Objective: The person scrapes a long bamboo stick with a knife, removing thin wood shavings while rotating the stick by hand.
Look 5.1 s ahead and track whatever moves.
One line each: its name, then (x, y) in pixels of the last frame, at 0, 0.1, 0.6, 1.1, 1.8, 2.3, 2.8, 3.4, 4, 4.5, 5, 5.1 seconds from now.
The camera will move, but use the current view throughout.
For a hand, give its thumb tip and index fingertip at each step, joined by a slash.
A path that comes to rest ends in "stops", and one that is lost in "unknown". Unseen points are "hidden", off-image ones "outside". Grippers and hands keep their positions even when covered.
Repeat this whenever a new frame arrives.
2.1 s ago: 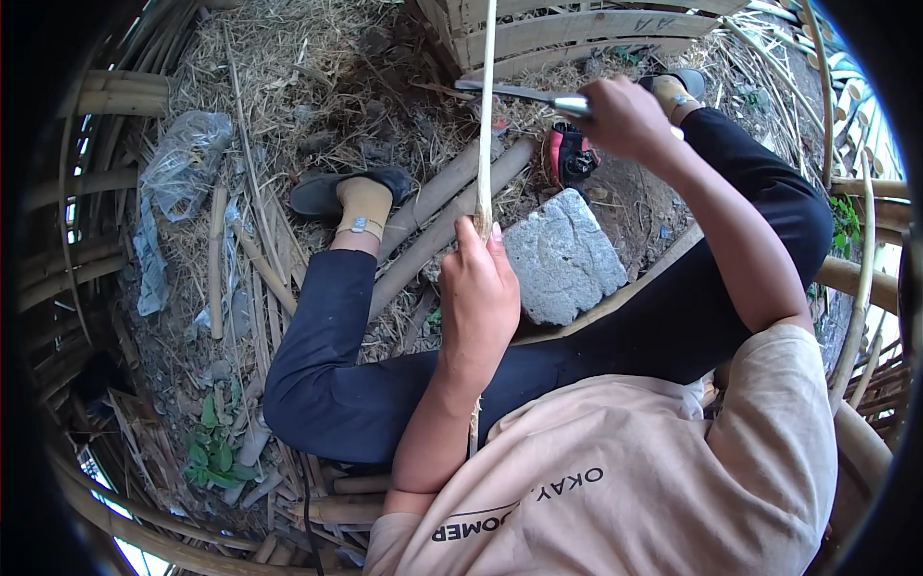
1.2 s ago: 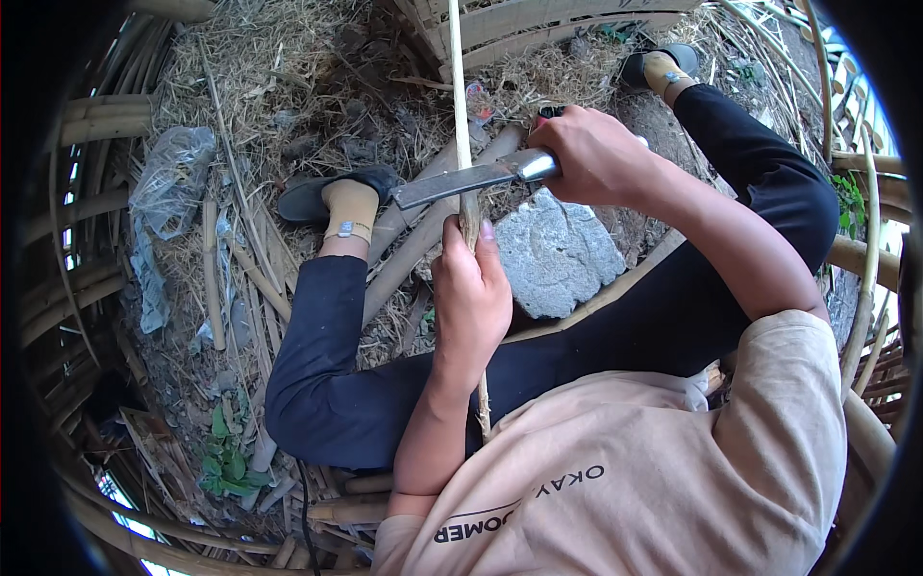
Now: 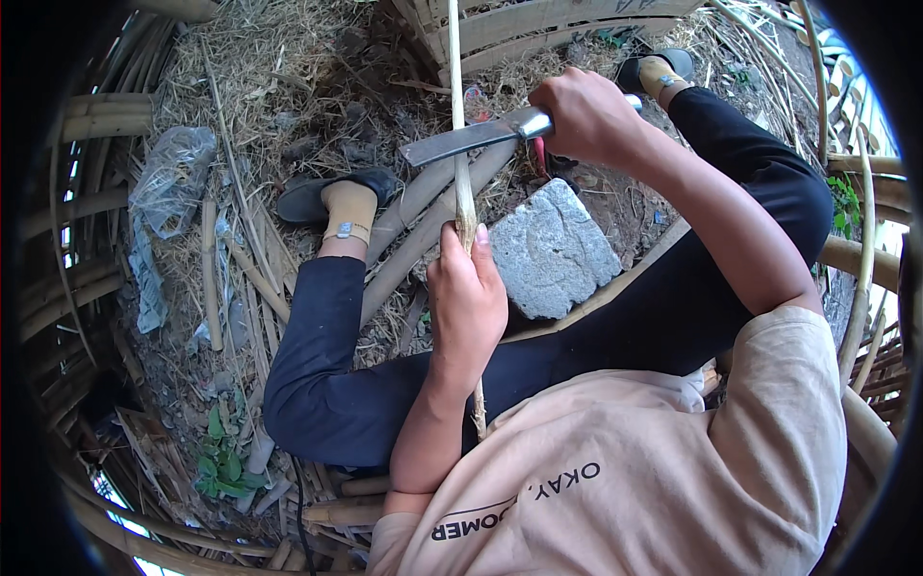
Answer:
large steel knife: (505, 128) (502, 128) (499, 138) (519, 74) (497, 143) (489, 151) (500, 125) (491, 96) (528, 49) (565, 34) (490, 130) (495, 107)
right hand: (552, 133)/(549, 120) (554, 128)/(550, 114) (546, 144)/(541, 135) (562, 83)/(560, 76) (549, 134)/(548, 128) (536, 153)/(532, 148) (546, 127)/(543, 115) (548, 100)/(547, 98) (567, 76)/(567, 71) (565, 64)/(591, 71) (546, 135)/(541, 123) (548, 116)/(544, 104)

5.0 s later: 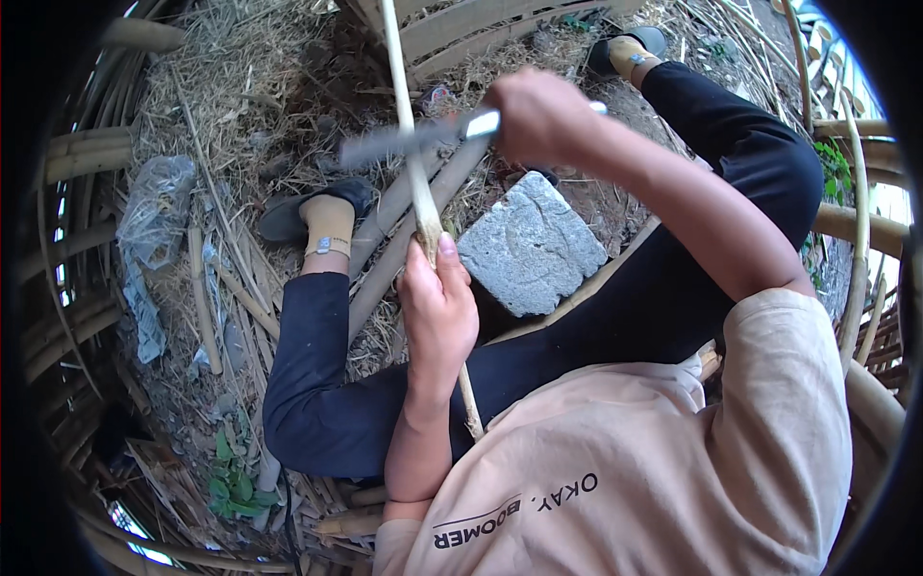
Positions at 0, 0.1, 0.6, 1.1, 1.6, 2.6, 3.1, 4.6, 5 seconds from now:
long thin bamboo stick: (417, 173) (418, 174) (422, 177) (428, 178) (427, 175) (430, 163) (431, 146) (425, 172) (427, 183)
large steel knife: (451, 131) (455, 107) (512, 16) (464, 137) (464, 127) (454, 161) (460, 153) (465, 138) (472, 120)
left hand: (444, 236)/(451, 253) (445, 237)/(449, 256) (447, 240)/(452, 259) (451, 237)/(457, 259) (452, 239)/(457, 256) (463, 234)/(469, 233) (449, 211)/(494, 199) (444, 217)/(455, 252) (444, 215)/(459, 254)
right hand: (509, 129)/(503, 118) (509, 110)/(505, 97) (551, 41)/(550, 33) (512, 130)/(514, 122) (512, 113)/(510, 100) (509, 152)/(505, 141) (515, 152)/(510, 140) (501, 119)/(497, 109) (503, 102)/(495, 87)

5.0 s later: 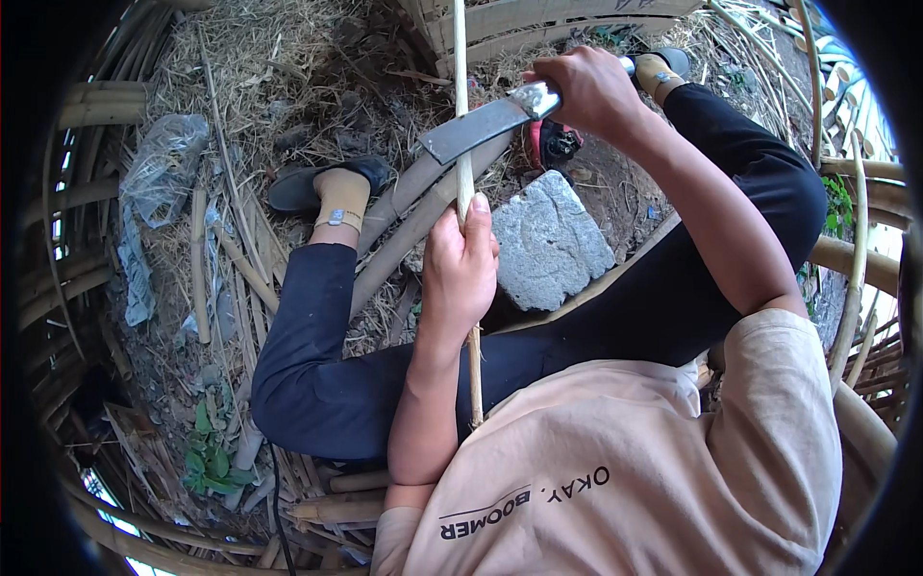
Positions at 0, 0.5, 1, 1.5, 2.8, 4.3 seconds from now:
long thin bamboo stick: (464, 161) (444, 171) (448, 172) (456, 164) (455, 159) (473, 146)
large steel knife: (509, 111) (487, 145) (479, 145) (492, 177) (497, 108) (484, 155)
left hand: (478, 194)/(485, 235) (464, 200)/(473, 240) (468, 208)/(477, 242) (480, 213)/(473, 234) (475, 218)/(484, 250) (474, 219)/(496, 223)
right hand: (542, 99)/(536, 83) (539, 124)/(532, 117) (536, 121)/(528, 113) (545, 169)/(544, 162) (548, 101)/(545, 93) (531, 181)/(533, 154)

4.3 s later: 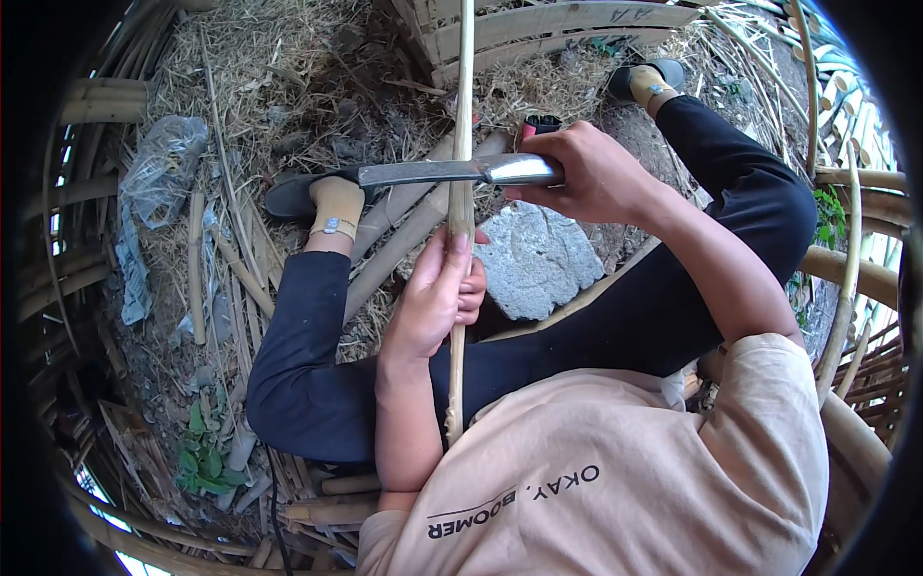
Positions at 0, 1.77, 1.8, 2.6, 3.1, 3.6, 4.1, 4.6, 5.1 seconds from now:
long thin bamboo stick: (461, 161) (457, 170) (458, 172) (457, 167) (482, 169) (466, 172) (473, 170) (475, 177) (469, 179)
large steel knife: (473, 170) (495, 173) (505, 123) (495, 194) (536, 106) (497, 182) (557, 66) (498, 148) (507, 167)
left hand: (462, 233)/(483, 236) (447, 230)/(479, 257) (449, 233)/(482, 260) (445, 231)/(477, 252) (461, 231)/(492, 252) (442, 234)/(481, 255) (450, 230)/(486, 250) (460, 240)/(487, 263) (451, 233)/(483, 248)
right hand: (518, 195)/(521, 169) (557, 144)/(561, 135) (567, 127)/(572, 119) (543, 183)/(545, 171) (543, 127)/(562, 127) (548, 180)/(547, 168) (559, 97)/(578, 100) (548, 153)/(548, 146) (552, 170)/(553, 165)

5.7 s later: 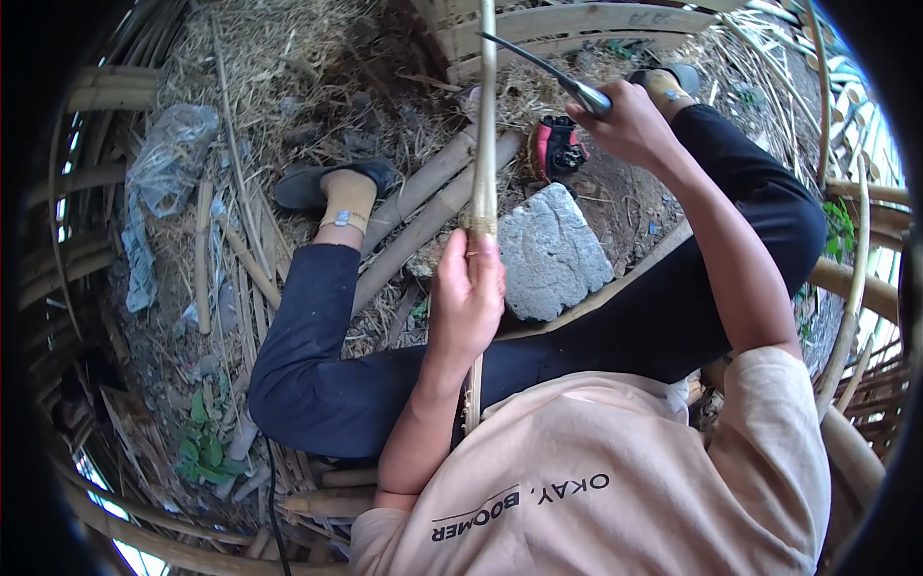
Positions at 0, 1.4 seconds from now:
left hand: (485, 234)/(497, 251) (317, 205)/(317, 221)
right hand: (571, 111)/(596, 118) (567, 132)/(588, 130)

